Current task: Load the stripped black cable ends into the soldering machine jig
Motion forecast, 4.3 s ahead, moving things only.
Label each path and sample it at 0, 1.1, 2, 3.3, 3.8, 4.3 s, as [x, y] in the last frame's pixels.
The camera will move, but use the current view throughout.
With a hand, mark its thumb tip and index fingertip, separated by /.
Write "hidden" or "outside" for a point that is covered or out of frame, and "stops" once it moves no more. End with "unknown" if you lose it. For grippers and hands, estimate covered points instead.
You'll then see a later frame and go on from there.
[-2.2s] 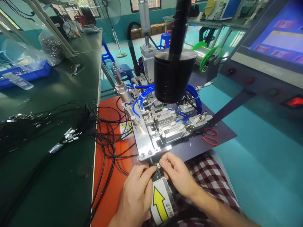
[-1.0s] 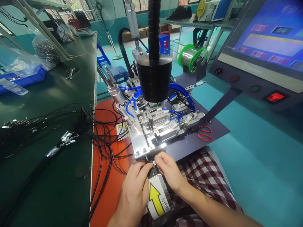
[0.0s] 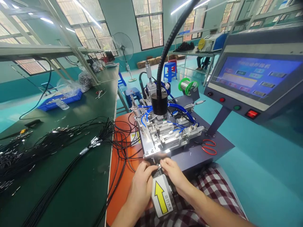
black cable with stripped end: [130, 168] [125, 172] [127, 157] [129, 159] stops
black cable with stripped end: hidden hidden hidden [119, 169] [113, 175] [115, 179]
left hand: [147, 173]/[157, 169] [130, 190]/[141, 176] [129, 171]/[137, 161] [121, 170]/[118, 170] [115, 169]/[117, 168] [118, 175]/[126, 155]
right hand: [159, 158]/[165, 168] [160, 158]/[165, 168] [177, 169]/[182, 182] [175, 180]/[185, 191] [166, 185]/[176, 196] [158, 190]/[160, 198]

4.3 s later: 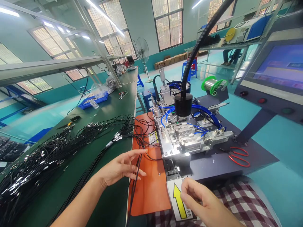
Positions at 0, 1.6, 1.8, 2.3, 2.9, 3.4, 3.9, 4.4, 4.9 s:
black cable with stripped end: [137, 172] [145, 172] [146, 170] [149, 165] [146, 167] [145, 169] stops
right hand: [179, 191]/[181, 199] [184, 182]/[186, 185] [189, 179]/[188, 179] [190, 170]/[191, 178] [182, 175]/[185, 181] [180, 183]/[184, 189] [183, 177]/[184, 181] [182, 175]/[186, 183] [180, 175]/[184, 182]

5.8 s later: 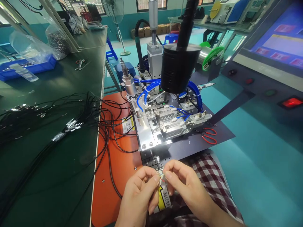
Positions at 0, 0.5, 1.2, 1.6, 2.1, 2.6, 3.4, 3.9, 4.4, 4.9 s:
black cable with stripped end: [110, 175] [107, 175] [102, 171] stops
left hand: [160, 171]/[160, 182] [158, 172]/[159, 174] [143, 171]/[156, 160] stops
right hand: [162, 171]/[164, 179] [165, 164]/[167, 173] [161, 155]/[164, 161] [161, 155]/[164, 161] [160, 154]/[164, 161] [160, 153]/[164, 161] [160, 153]/[164, 161] [160, 155]/[163, 162] [160, 151]/[165, 160] [159, 152]/[161, 158]

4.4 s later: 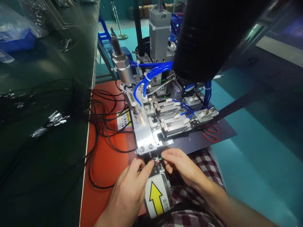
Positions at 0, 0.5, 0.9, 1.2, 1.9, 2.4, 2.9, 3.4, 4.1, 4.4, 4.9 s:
right hand: [159, 152]/[165, 161] [159, 154]/[160, 160] [159, 154]/[163, 165] [157, 165]/[161, 173] [161, 154]/[164, 165] [159, 153]/[162, 162] [161, 151]/[163, 165] [159, 152]/[162, 163] [159, 153]/[163, 162] [159, 152]/[163, 162] [164, 149]/[166, 162]

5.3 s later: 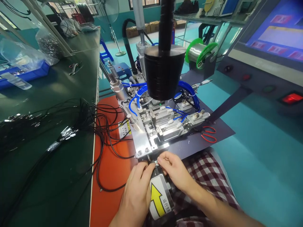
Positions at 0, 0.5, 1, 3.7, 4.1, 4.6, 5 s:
black cable with stripped end: [98, 182] [98, 184] [97, 178] [115, 163] stops
black cable with stripped end: hidden hidden hidden [102, 196] [109, 185] [111, 183] [112, 183]
left hand: [147, 177]/[156, 166] [124, 199]/[131, 178] [121, 202]/[128, 178] unknown
right hand: [156, 156]/[161, 165] [157, 158]/[162, 166] [164, 157]/[163, 164] [150, 204]/[153, 200] [162, 180]/[162, 179] [155, 181]/[158, 183] [154, 185]/[159, 190]

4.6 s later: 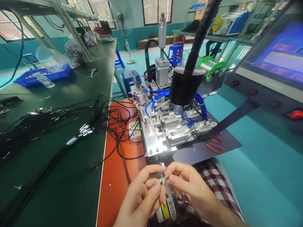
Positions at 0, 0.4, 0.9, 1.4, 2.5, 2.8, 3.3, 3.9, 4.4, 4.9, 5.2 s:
left hand: [163, 181]/[165, 171] [167, 181]/[165, 175] [164, 176]/[163, 188] [164, 175]/[162, 184] [169, 180]/[166, 191] [166, 176]/[163, 186] [162, 175]/[162, 183] [163, 177]/[162, 185] [161, 177]/[162, 186] [163, 180]/[162, 189] [165, 182]/[163, 191]
right hand: [166, 176]/[167, 180] [164, 180]/[167, 187] [165, 184]/[168, 193] [165, 177]/[169, 183] [167, 176]/[171, 184] [168, 178]/[169, 183] [162, 180]/[167, 184] [163, 180]/[168, 184] [164, 179]/[167, 186] stops

